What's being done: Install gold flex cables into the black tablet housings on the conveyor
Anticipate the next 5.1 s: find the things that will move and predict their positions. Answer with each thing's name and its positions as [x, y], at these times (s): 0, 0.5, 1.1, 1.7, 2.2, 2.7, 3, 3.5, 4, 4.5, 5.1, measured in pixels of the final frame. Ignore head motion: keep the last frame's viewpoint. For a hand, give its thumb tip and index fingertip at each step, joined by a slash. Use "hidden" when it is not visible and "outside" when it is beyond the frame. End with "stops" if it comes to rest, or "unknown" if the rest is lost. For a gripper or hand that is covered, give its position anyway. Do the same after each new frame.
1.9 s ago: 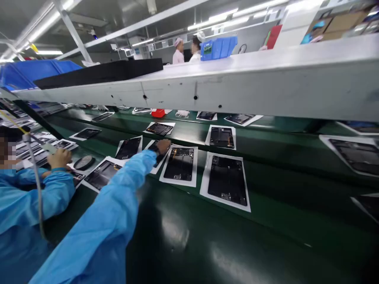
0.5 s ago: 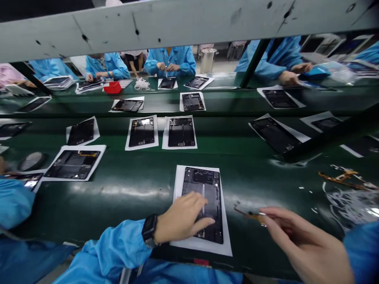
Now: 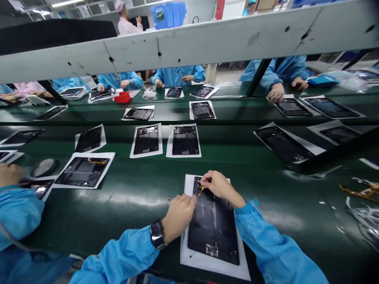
left hand: [191, 204]/[196, 199] [197, 203]/[200, 198] [197, 204]/[202, 200] [199, 207]/[203, 205] [198, 206]/[203, 204] [198, 207]/[202, 205] [198, 208]/[202, 206] [198, 211]/[202, 204] [194, 219]/[201, 209] [189, 223]/[194, 212] [188, 231]/[195, 216]
right hand: [204, 183]/[201, 185] [200, 181]/[201, 180] [200, 182]/[203, 175] [201, 183]/[206, 177] [201, 182]/[207, 177] [201, 182]/[207, 177] [201, 183]/[207, 177] [216, 180]/[210, 182] [213, 206]/[212, 208] [201, 208]/[197, 211] [199, 209]/[195, 211]

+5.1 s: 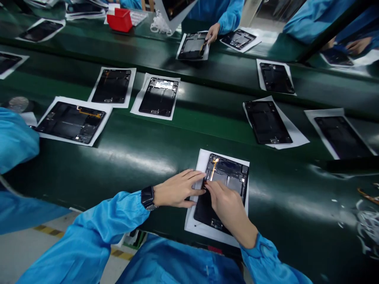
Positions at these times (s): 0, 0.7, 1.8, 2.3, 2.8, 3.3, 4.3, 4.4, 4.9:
black tablet housing on white sheet: [222, 194] [222, 194] [220, 117] [177, 90] stops
black tablet housing on white sheet: [159, 97] [159, 97] [159, 97] [134, 97] [169, 137] [220, 197] [224, 204] stops
gold flex cable: hidden hidden hidden hidden hidden [290, 200] [304, 223] [291, 216] [256, 191]
left hand: [194, 204]/[205, 192] [195, 207]/[204, 193] [214, 100]/[213, 97] [145, 109]/[144, 105] unknown

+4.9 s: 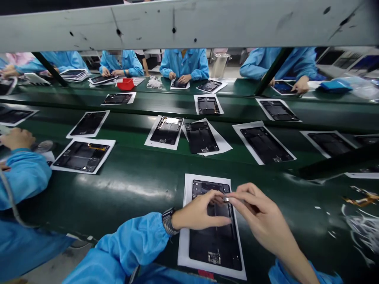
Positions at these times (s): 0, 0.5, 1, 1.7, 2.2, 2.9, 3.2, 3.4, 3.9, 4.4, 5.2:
gold flex cable: [224, 198] [202, 189] [197, 193] [200, 193] [199, 195] [200, 195] [199, 195] [199, 195] [200, 192] [199, 197] [198, 196]
small red pressing tool: hidden hidden hidden hidden hidden hidden hidden hidden hidden [222, 203] [207, 214]
left hand: [229, 223]/[228, 197] [201, 202]/[199, 202] [191, 205]/[195, 202] [198, 208]/[203, 205] [196, 208]/[202, 205] [199, 212]/[203, 209] [198, 213]/[202, 210] [198, 213]/[202, 210] [201, 215]/[203, 208] [195, 214]/[200, 209] [192, 217]/[200, 208]
right hand: [234, 200]/[228, 196] [204, 178]/[204, 180] [200, 181]/[199, 184] [198, 185]/[200, 181] [196, 187]/[199, 179] [199, 186]/[201, 178] [199, 186]/[201, 178] [199, 186]/[201, 178] [202, 183]/[202, 178] [220, 195]/[220, 196] [209, 216]/[205, 213]

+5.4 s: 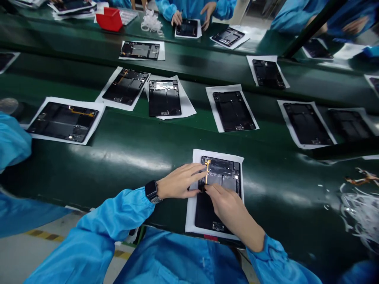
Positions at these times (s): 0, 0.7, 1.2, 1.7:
left hand: [199, 191]/[210, 173] [199, 198]/[208, 171] stops

